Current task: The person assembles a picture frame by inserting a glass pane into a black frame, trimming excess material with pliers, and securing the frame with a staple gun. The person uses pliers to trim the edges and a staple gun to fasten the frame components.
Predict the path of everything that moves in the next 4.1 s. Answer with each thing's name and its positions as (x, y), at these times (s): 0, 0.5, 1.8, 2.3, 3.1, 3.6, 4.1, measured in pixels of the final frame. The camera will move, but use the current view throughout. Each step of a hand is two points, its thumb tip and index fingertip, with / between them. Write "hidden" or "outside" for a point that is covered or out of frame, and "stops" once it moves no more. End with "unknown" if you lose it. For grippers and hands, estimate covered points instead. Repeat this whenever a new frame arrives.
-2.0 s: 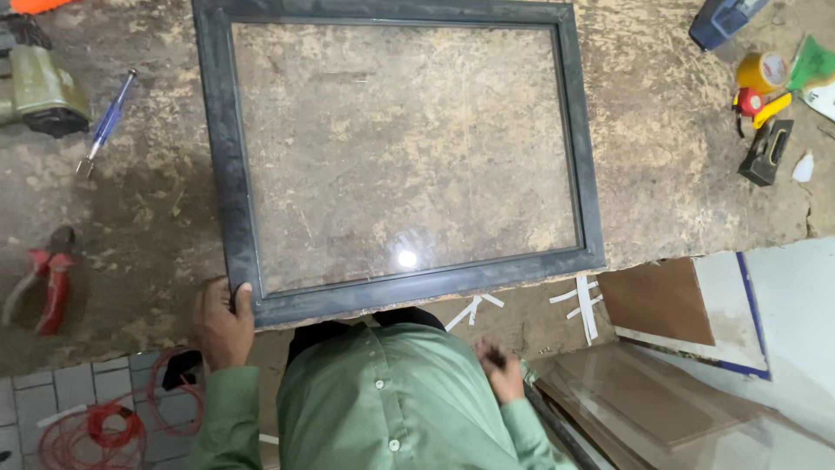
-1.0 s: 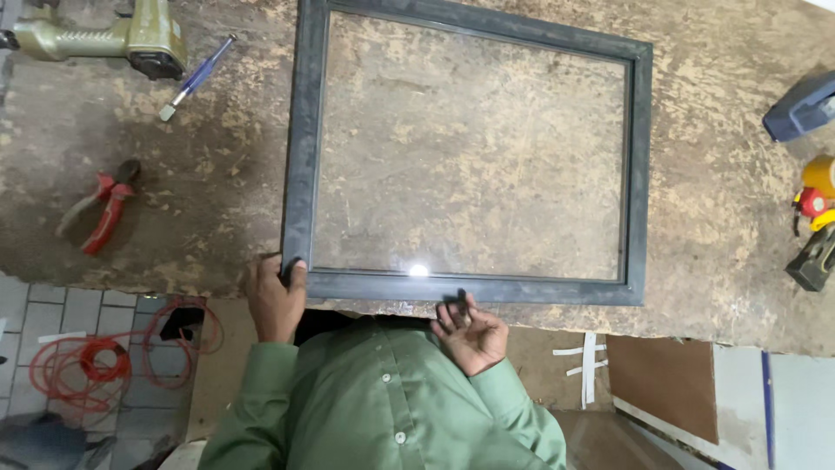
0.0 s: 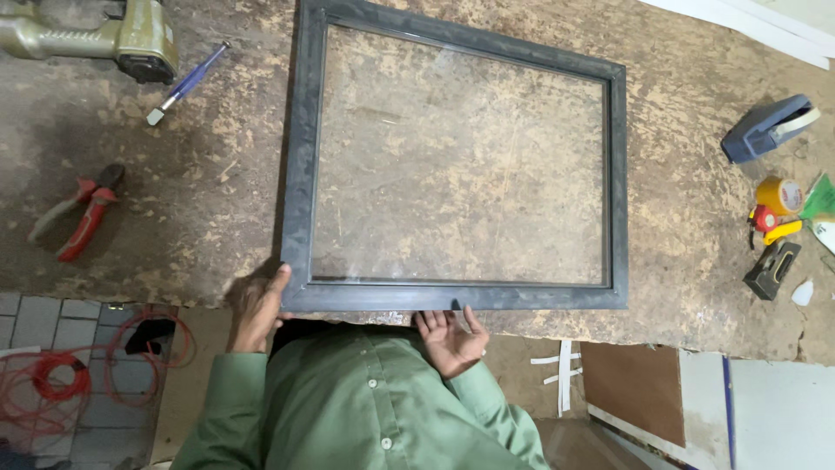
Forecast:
black picture frame: (463, 167) (446, 165) (395, 171) stops
clear glass pane: (463, 167) (436, 163) (400, 150) (398, 155) (402, 187) (397, 184) (388, 181)
red-handled pliers: (91, 200) (91, 200) (93, 194) (210, 271) (267, 304) stops
left hand: (287, 264)/(288, 287) (314, 258)/(302, 253) (139, 246)/(94, 223) (219, 319)/(222, 301) (266, 364)/(280, 321) (266, 362)/(270, 319) (267, 363)/(271, 324)
right hand: (465, 297)/(450, 292) (431, 297)/(418, 250) (368, 307)/(369, 287) (382, 314)/(380, 299) (393, 324)/(391, 310) (390, 320)/(388, 306) (385, 316)/(384, 300)

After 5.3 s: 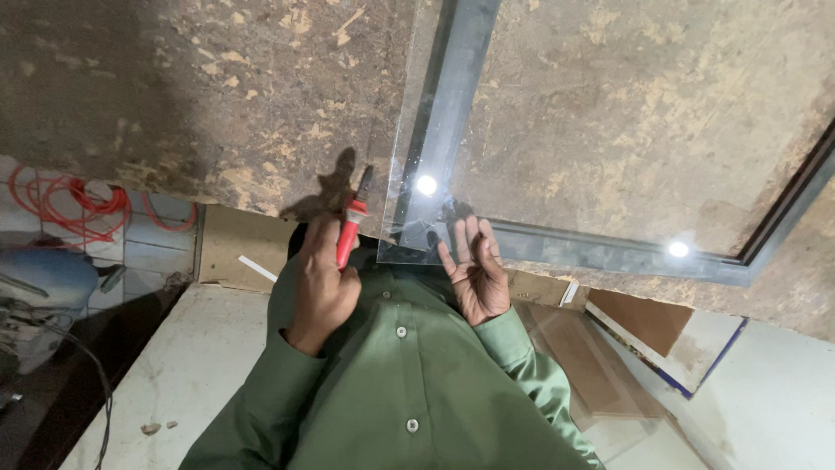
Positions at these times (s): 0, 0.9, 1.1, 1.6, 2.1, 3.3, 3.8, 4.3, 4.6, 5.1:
clear glass pane: (603, 84) (614, 90) (613, 92) (614, 93) (617, 94) (626, 92) stops
red-handled pliers: (354, 217) (374, 217) (376, 218) (377, 219) (379, 218) (347, 204) (374, 207) (386, 208) stops
left hand: (341, 264)/(349, 227) (353, 271)/(375, 230) (358, 274)/(377, 229) (361, 275)/(376, 225) (360, 272)/(380, 230) (352, 265)/(359, 213) (358, 263)/(370, 206) (370, 263)/(383, 214) (368, 262)/(382, 218) (367, 260)/(380, 225)

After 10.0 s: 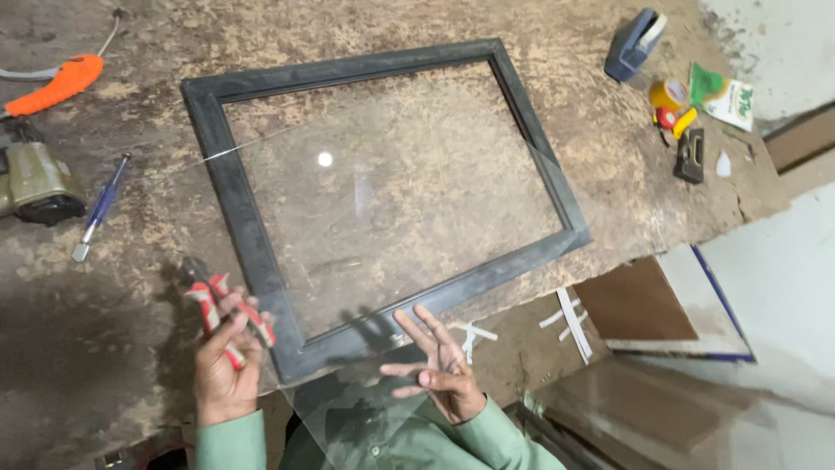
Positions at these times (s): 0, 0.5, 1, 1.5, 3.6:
clear glass pane: (381, 242) (408, 222) (392, 220) (385, 223) (381, 233)
red-handled pliers: (219, 303) (314, 379) (372, 387) (383, 386) (342, 398)
left hand: (239, 318)/(228, 292) (353, 369)/(301, 351) (395, 373)/(374, 361) (406, 378)/(390, 358) (379, 400)/(368, 383)
right hand: (421, 376)/(417, 306) (502, 307)/(461, 260) (479, 263)/(448, 237) (478, 259)/(477, 228) (570, 257)/(570, 244)

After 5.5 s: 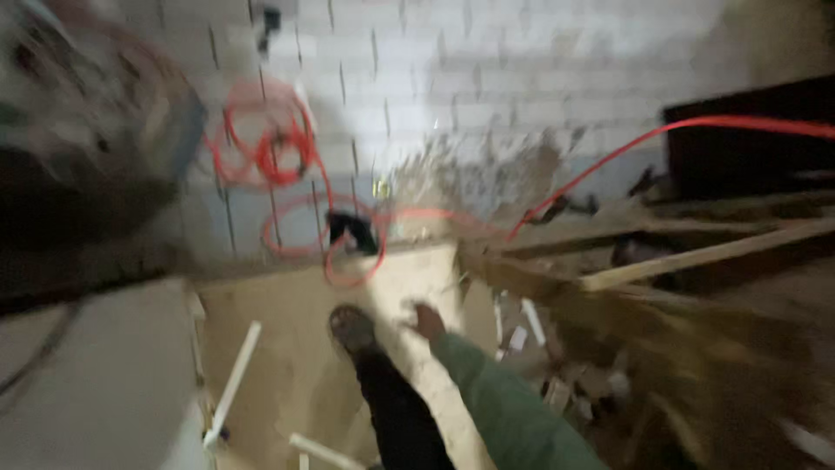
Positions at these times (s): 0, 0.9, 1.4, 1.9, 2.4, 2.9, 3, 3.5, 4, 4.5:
black cloth scrap: (351, 231) (368, 265) outside hidden outside outside outside outside outside outside
right hand: (379, 318)/(387, 288) (382, 297)/(380, 280) outside outside outside outside outside outside outside outside

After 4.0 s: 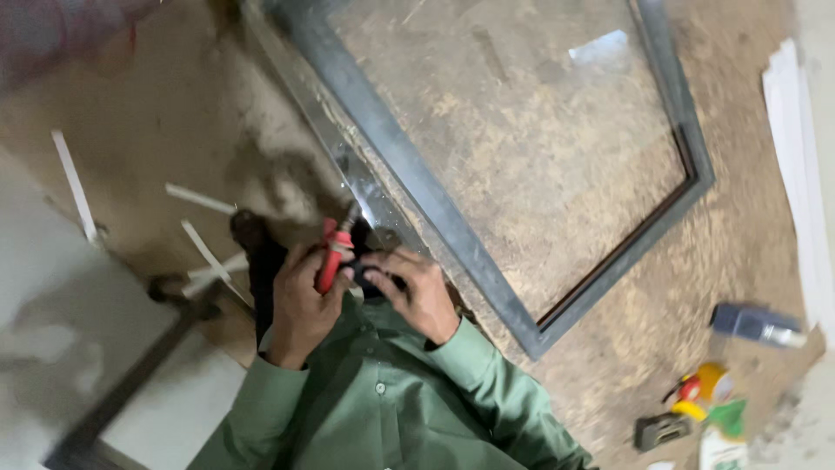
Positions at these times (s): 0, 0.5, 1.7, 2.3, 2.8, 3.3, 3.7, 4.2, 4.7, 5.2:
clear glass pane: (476, 111) (489, 106) (484, 99) (484, 102) (485, 103) (486, 100) stops
red-handled pliers: (337, 248) (374, 286) (362, 267) (359, 265) (355, 259) (358, 273) (358, 265) (355, 254) stops
black cloth scrap: (367, 272) (341, 221) (335, 224) (353, 224) (355, 223) (349, 223) (335, 224) (344, 210) stops
left hand: (342, 275)/(338, 255) (383, 330)/(372, 280) (350, 319)/(355, 286) (345, 306)/(358, 267) (345, 287)/(347, 272) (341, 309)/(353, 270) (347, 316)/(351, 270) (339, 298)/(340, 269) (332, 281)/(337, 275) (329, 285)/(344, 273)
right hand: (367, 275)/(365, 259) (383, 238)/(380, 223) (387, 233)/(384, 219) (387, 237)/(384, 218) (386, 237)/(384, 218) (384, 244)/(381, 234) (386, 232)/(389, 220) stops

